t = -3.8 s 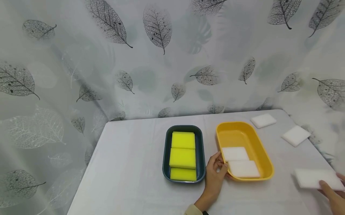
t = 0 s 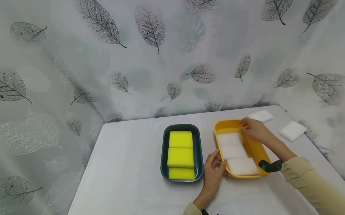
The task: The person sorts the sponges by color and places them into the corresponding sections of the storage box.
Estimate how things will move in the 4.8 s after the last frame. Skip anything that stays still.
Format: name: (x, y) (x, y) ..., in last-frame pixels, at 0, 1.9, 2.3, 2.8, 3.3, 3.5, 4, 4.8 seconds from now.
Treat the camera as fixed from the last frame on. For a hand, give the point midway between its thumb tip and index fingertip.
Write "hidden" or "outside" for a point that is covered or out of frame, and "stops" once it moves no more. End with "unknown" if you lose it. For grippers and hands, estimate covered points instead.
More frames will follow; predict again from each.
white sponge: (293, 131) hidden hidden hidden (289, 130) (289, 130) (287, 131) (278, 132)

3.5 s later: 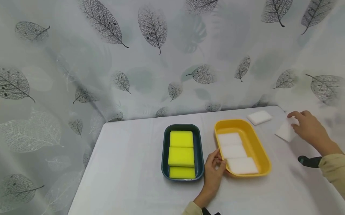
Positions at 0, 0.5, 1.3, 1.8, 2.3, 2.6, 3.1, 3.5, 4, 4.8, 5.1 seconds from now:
white sponge: (288, 130) (286, 131) (277, 131) (261, 137) (250, 143) (244, 147) (238, 153) stops
right hand: (295, 122) (294, 123) (289, 125) (272, 132) (259, 138) (254, 142) (246, 150) (246, 151) (246, 150) (249, 144) (252, 136)

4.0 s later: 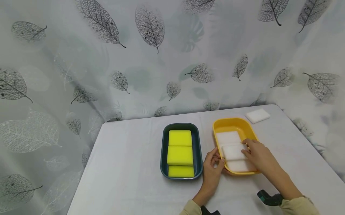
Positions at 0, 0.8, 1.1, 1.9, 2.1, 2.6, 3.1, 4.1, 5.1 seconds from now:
right hand: (244, 149) (247, 142) (250, 135) (262, 117) (263, 114) (262, 116) (261, 117) (260, 116) (258, 118)

